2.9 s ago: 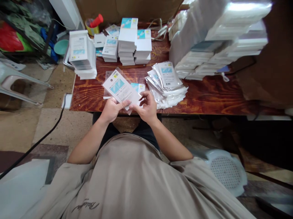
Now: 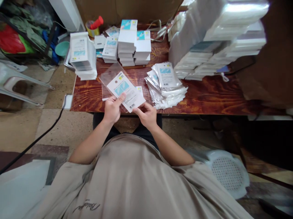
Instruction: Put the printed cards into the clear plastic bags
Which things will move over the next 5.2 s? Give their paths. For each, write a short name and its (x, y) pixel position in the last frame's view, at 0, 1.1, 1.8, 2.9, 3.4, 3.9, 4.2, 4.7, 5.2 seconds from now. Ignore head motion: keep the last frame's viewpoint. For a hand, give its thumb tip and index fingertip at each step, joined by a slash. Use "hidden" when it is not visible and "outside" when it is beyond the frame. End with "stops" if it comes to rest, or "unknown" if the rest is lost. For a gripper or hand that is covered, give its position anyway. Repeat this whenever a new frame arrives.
stack of bagged cards: (166, 86) (166, 86) (166, 86) (166, 86) (166, 86) (164, 82) (168, 80) (168, 84) (142, 76)
printed card: (125, 92) (168, 75) (168, 75) (168, 75) hidden hidden hidden hidden hidden
printed card: (140, 95) (144, 99) (137, 94) (135, 91) (167, 76) (163, 75) hidden hidden hidden
clear plastic bag: (115, 81) (168, 77) (168, 77) (168, 77) hidden hidden hidden hidden hidden
clear plastic bag: (106, 91) (110, 81) (108, 79) (138, 94) (168, 78) (164, 78) hidden hidden hidden
left hand: (127, 93)/(126, 95) (112, 83)/(111, 85) (121, 84)/(117, 89) (149, 104)/(143, 106) unknown
right hand: (133, 107)/(138, 111) (148, 103)/(145, 101) (150, 95)/(149, 99) (152, 91)/(154, 90) (167, 80)/(173, 79) (159, 82)/(164, 82) (151, 86)/(157, 83) (155, 87)/(157, 86) (154, 86)/(158, 73)

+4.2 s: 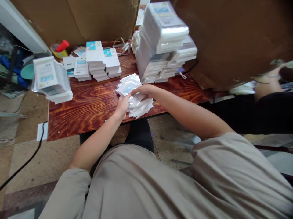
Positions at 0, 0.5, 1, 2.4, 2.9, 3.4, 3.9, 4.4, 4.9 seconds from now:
stack of bagged cards: (135, 96) (134, 101) (106, 102) (129, 97) (146, 86) (115, 95) (113, 101) (117, 99) (109, 104)
left hand: (132, 91)/(133, 92) (134, 94)/(137, 93) (117, 116)/(118, 109) (130, 96)/(124, 80) (125, 98)/(120, 88) (93, 100)/(106, 83) (85, 96)/(102, 81) (85, 89)/(102, 83) (86, 94)/(97, 88)
right hand: (129, 95)/(134, 92) (133, 96)/(134, 94) (131, 96)/(131, 84) (128, 100)/(123, 89) (139, 92)/(142, 84) (111, 103)/(116, 84) (110, 107)/(115, 84) unknown

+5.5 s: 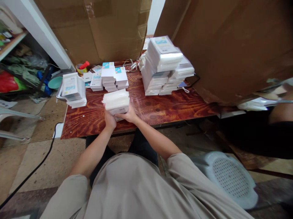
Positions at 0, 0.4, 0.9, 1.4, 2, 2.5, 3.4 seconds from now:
left hand: (104, 103)/(112, 100) (81, 102)/(85, 94) (122, 114)/(119, 96) (120, 116)/(119, 97) (120, 115)/(117, 97) (120, 115)/(119, 98) (104, 102)/(112, 94)
right hand: (115, 115)/(119, 102) (120, 111)/(117, 102) (140, 98)/(137, 93) (131, 98)/(132, 88) (127, 111)/(125, 92) (136, 98)/(127, 92) (117, 113)/(119, 99)

